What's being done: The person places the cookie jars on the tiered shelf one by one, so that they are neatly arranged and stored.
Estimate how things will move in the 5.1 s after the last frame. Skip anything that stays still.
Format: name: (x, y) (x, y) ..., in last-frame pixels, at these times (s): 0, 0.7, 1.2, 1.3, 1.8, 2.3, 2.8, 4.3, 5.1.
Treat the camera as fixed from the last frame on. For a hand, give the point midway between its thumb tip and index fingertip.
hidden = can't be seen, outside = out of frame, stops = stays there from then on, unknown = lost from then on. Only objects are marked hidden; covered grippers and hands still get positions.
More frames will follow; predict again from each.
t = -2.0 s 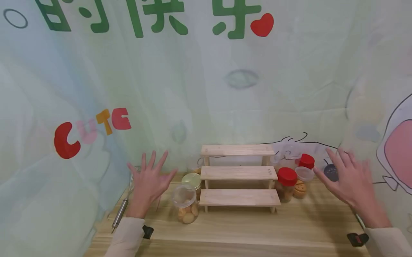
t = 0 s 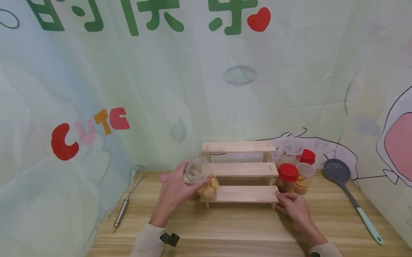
clear jar of small round cookies: (203, 179) (237, 146) (251, 139) (252, 138) (257, 135) stops
left hand: (195, 170) (228, 138) (242, 133) (242, 134) (247, 143) (248, 142) (241, 145) (188, 181) (186, 179)

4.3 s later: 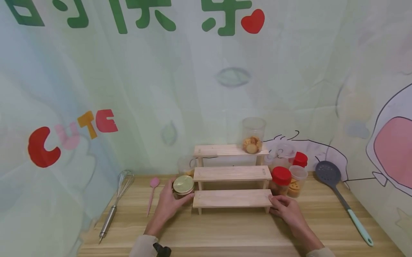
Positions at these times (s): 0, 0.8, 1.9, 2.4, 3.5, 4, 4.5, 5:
gold-lidded cookie jar: (183, 188) (183, 187) (186, 165) (213, 152) (227, 143) stops
left hand: (179, 185) (178, 183) (181, 161) (207, 147) (218, 144) stops

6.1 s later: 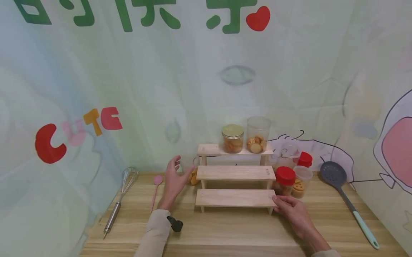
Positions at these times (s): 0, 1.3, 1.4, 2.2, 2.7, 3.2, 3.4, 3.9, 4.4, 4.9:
clear jar of yellow cookies: (191, 171) (189, 172) (188, 172) (185, 159) (187, 148) (195, 141) (201, 141) (208, 139) stops
left hand: (180, 160) (182, 167) (181, 168) (179, 154) (179, 143) (186, 137) (192, 136) (200, 134) (198, 133) (200, 144)

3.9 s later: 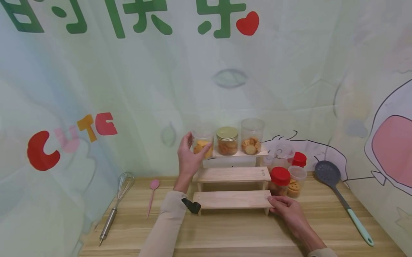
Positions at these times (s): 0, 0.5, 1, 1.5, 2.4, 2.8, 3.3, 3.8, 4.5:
red-lidded jar of brown cookies: (279, 181) (279, 181) (279, 181) (279, 181) (279, 181) (279, 181) (279, 184) (280, 183) (281, 167)
left hand: (195, 137) (193, 136) (195, 147) (195, 147) (183, 175) (187, 190) stops
right hand: (260, 196) (260, 196) (261, 196) (260, 196) (278, 182) (275, 169) (270, 172) (271, 172) (272, 156)

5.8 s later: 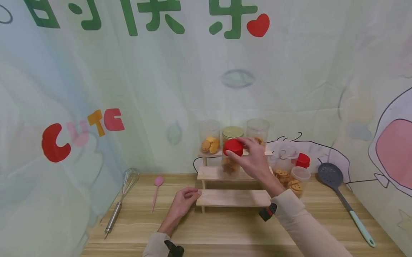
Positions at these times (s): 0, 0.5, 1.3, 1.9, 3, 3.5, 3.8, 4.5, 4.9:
red-lidded jar of brown cookies: (232, 156) (223, 160) stops
narrow clear jar of chocolate chip cookies: (298, 182) (298, 182) (298, 182) (298, 182) (298, 182) (298, 177) (296, 172) (273, 160) (258, 159)
right hand: (223, 146) (213, 147) (240, 153) (280, 160) (290, 172) (291, 167) (287, 160) (265, 148) (249, 147)

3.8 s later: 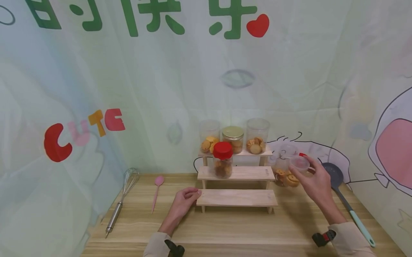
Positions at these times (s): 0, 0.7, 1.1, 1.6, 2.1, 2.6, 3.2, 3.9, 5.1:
narrow clear jar of chocolate chip cookies: (295, 172) (273, 160) (258, 159) (249, 159) stops
red-lidded jar of golden cookies: (303, 158) (303, 158) (303, 158) (303, 158) (303, 158) (303, 158) (303, 158) (298, 166) (300, 173)
right hand: (287, 160) (265, 148) (249, 147) (240, 148) (241, 150) (254, 159) (294, 158) (294, 159) (300, 167)

